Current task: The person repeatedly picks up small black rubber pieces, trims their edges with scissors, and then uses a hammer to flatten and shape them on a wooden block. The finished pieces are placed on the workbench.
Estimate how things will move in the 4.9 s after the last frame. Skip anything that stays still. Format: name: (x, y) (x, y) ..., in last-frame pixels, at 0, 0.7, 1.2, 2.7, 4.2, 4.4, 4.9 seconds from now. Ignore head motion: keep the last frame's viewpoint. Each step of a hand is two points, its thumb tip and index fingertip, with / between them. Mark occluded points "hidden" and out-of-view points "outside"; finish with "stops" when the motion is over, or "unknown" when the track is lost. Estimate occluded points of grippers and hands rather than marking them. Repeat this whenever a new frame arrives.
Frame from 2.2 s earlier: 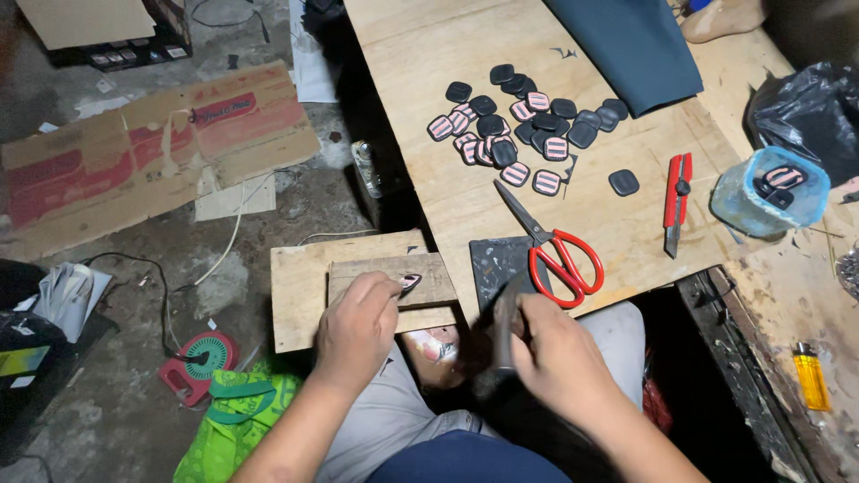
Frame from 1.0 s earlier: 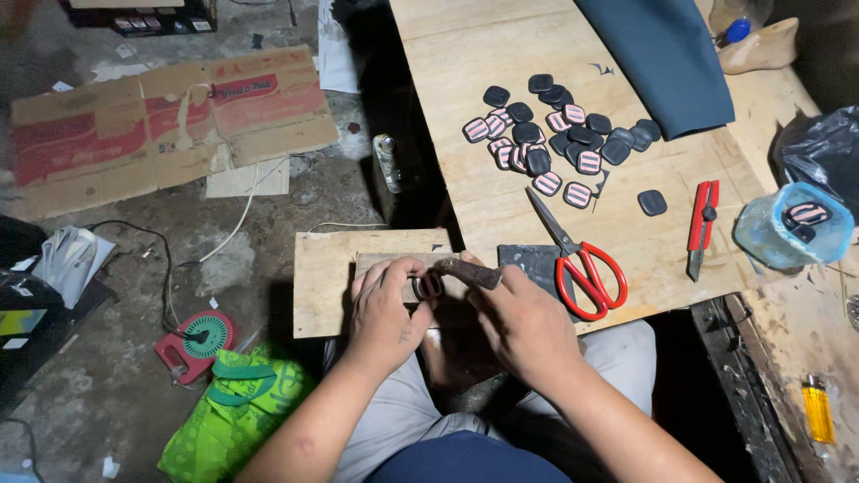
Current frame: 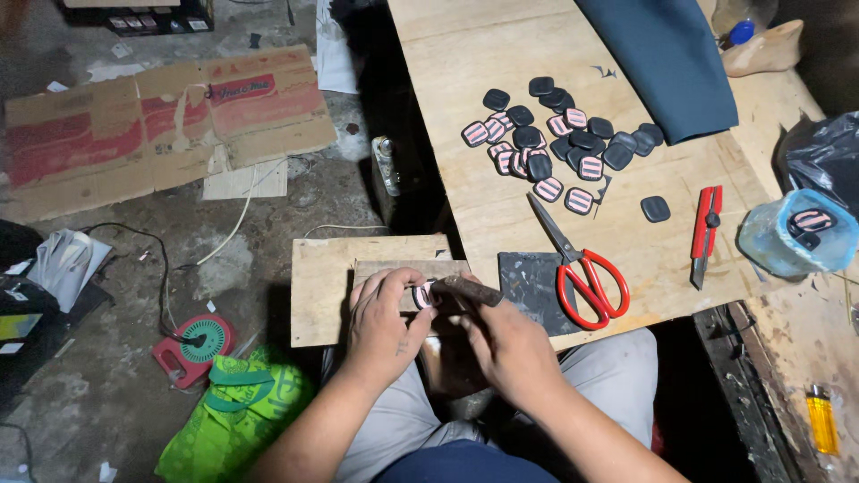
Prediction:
wooden-handled cobbler's hammer: (472, 302) (462, 317) (564, 370) (559, 419) (554, 421) (552, 419) (539, 433)
black rubber piece with pink-striped side: (424, 295) (428, 291) (435, 310) (489, 354) (480, 360) (489, 363) (480, 351)
left hand: (429, 309)/(418, 279) (425, 319)/(411, 271) (428, 310)/(432, 293) (476, 354)/(491, 338) (479, 365)/(489, 350) (476, 364)/(494, 352) (467, 353)/(475, 332)
right hand: (468, 326)/(463, 286) (455, 335)/(454, 298) (534, 385)/(539, 357) (527, 426)/(531, 402) (523, 426)/(528, 404) (516, 418)/(525, 402) (504, 428)/(524, 413)

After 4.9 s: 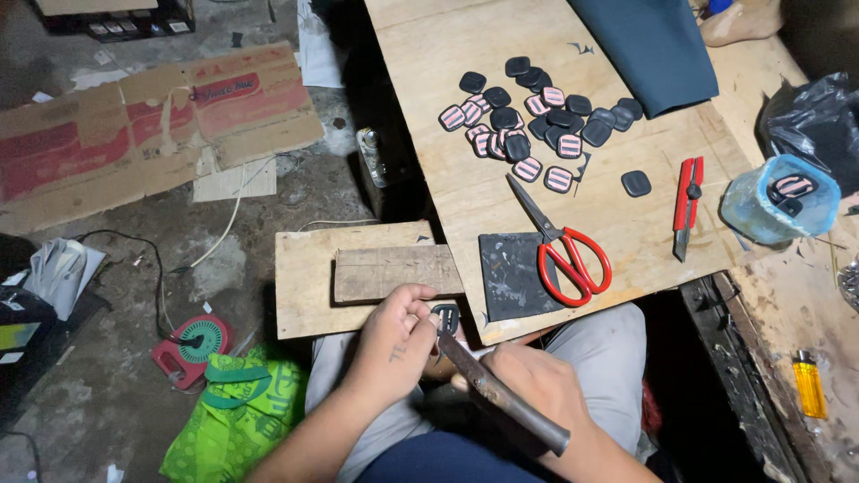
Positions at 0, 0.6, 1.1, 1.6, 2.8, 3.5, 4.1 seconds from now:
wooden-handled cobbler's hammer: (502, 392) (471, 280) (441, 281) (427, 276) (431, 255) (435, 250) (422, 248)
black rubber piece with pink-striped side: (446, 318) (415, 272) (409, 268) (408, 264) (406, 263) (406, 273) hidden
left hand: (433, 321)/(440, 300) (411, 298)/(406, 270) (406, 288)/(393, 251) (399, 289)/(392, 250) (405, 283)/(394, 249) (408, 290)/(395, 256) (404, 282)/(400, 272)
right hand: (467, 389)/(487, 374) (462, 296)/(459, 265) (453, 303)/(437, 264) (431, 296)/(423, 255) (439, 276)/(430, 235) (438, 271)/(443, 253) (420, 274)/(416, 242)

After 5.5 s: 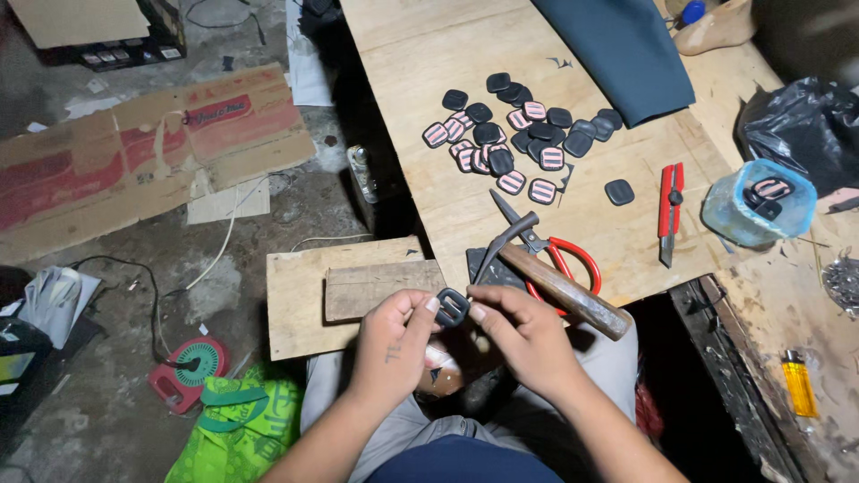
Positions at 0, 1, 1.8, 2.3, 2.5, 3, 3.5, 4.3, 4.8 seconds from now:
wooden-handled cobbler's hammer: (548, 276) (548, 276) (548, 276) (548, 276) (548, 276) (544, 275) (613, 191) (640, 214) (640, 214)
black rubber piece with pink-striped side: (542, 190) (542, 190) (535, 193) (514, 267) (489, 305) (567, 218) stops
bunch of pink-striped rubber pieces: (464, 146) (464, 146) (464, 146) (464, 146) (464, 146) (464, 146) (464, 146) (457, 126) hidden
left hand: (430, 306)/(441, 312) (417, 289)/(410, 275) (420, 296)/(415, 278) (436, 296)/(434, 283) (481, 334)/(482, 293) (437, 279)/(436, 257) (435, 264)/(434, 252) (439, 248)/(430, 241) (434, 240)/(425, 232)
right hand: (478, 312)/(471, 296) (722, 190)/(714, 190) (549, 208)/(548, 185) (552, 290)/(551, 282) (526, 322)/(529, 313) (554, 257)/(578, 238) (607, 206)/(634, 191) (437, 158)/(438, 118) (456, 154)/(455, 131)

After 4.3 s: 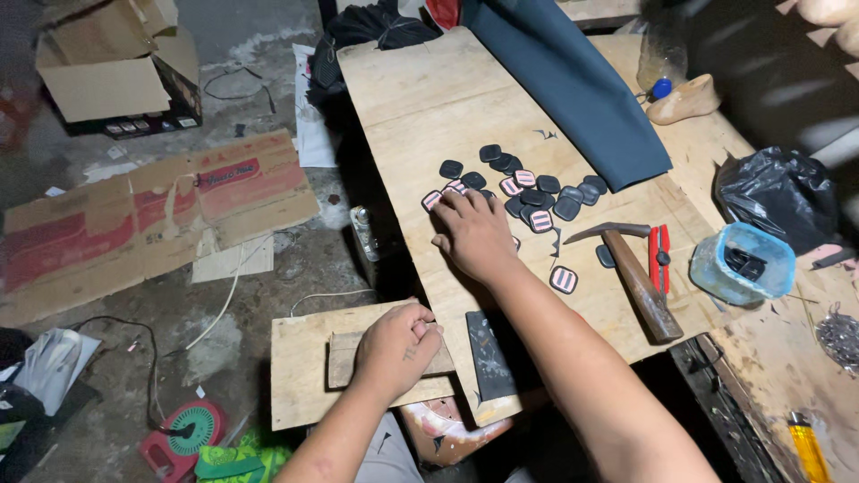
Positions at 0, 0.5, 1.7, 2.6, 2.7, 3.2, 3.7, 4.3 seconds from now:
red-handled scissors: (536, 329) (536, 329) (546, 336) (511, 456) (512, 461) (520, 456) (507, 452) (497, 447)
black rounded-square rubber piece: hidden hidden (462, 401) (445, 376) (446, 381) (451, 376) (448, 371) (444, 369)
bunch of pink-striped rubber pieces: (454, 201) hidden (496, 248) stops
left hand: (437, 330)/(428, 322) (432, 322)/(423, 313) (449, 401)/(450, 374) (433, 372)/(438, 359) (434, 374)/(441, 361) (437, 370)/(446, 359) (436, 366)/(440, 358) (433, 370)/(433, 361)
right hand: (435, 238)/(435, 202) (452, 235)/(451, 213) (560, 375)/(573, 341) (536, 476)/(496, 480) (536, 478)/outside (545, 466)/(509, 482) (523, 463)/(495, 471) (505, 467)/(492, 471)

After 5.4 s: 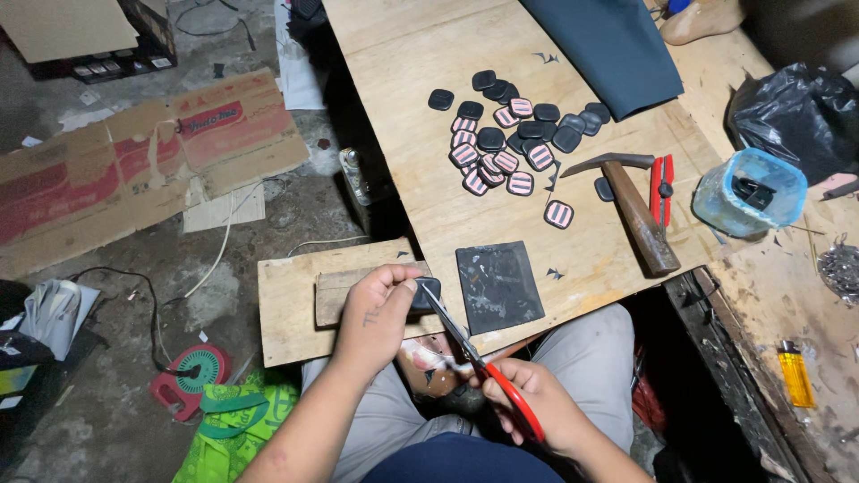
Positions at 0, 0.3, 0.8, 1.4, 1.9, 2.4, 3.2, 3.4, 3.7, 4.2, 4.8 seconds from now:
left hand: (411, 284)/(424, 277) (412, 285)/(424, 278) (415, 289)/(420, 278) (412, 295)/(419, 293) (410, 295)/(417, 291) (413, 299)/(421, 283) (407, 281)/(415, 289) (405, 286)/(410, 293) (410, 281)/(421, 291) (411, 282)/(423, 301) (406, 285)/(419, 301)
right hand: (484, 382)/(474, 386) (485, 390)/(481, 392) (482, 394)/(477, 382) (475, 403)/(472, 387) (474, 397)/(470, 388) (475, 396)/(476, 385) (486, 392)/(471, 388) (497, 384)/(475, 392) (517, 369)/(487, 391) (489, 392)/(493, 391) (485, 399)/(503, 393)

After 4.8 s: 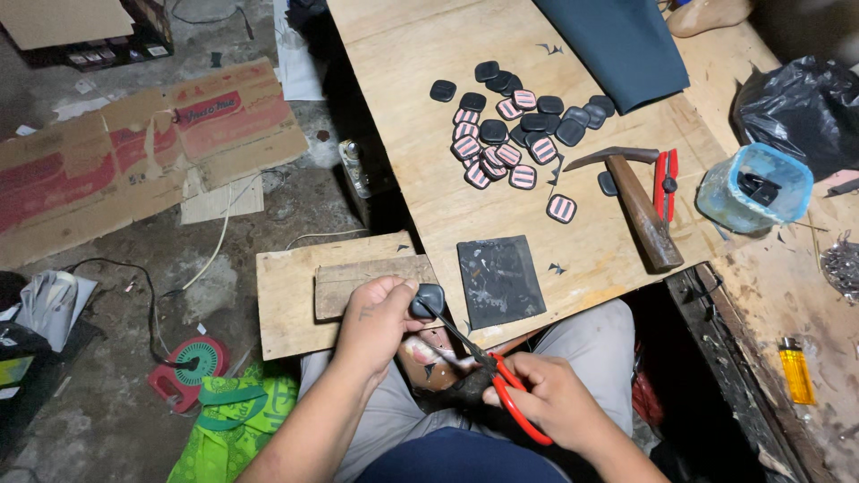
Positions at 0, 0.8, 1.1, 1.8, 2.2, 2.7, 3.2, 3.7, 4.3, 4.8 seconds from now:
black rounded-square rubber piece: (427, 301) (425, 290) (428, 291) (429, 291) (423, 276) (424, 287) (426, 293) (428, 296) (424, 291) (419, 286)
left hand: (409, 283)/(422, 299) (406, 279)/(414, 288) (410, 284)/(422, 295) (412, 282)/(425, 296) (413, 283)/(414, 268) (409, 280)/(417, 282) (409, 280)/(423, 292) (411, 283)/(421, 291) (415, 299)/(419, 285) (410, 292)/(409, 279)
right hand: (489, 398)/(507, 392) (495, 389)/(477, 388) (496, 384)/(475, 390) (488, 382)/(482, 388) (488, 385)/(479, 386) (486, 391)/(481, 383) (477, 396)/(488, 380) (477, 393)/(493, 394) (481, 398)/(497, 384) (478, 393)/(484, 375)

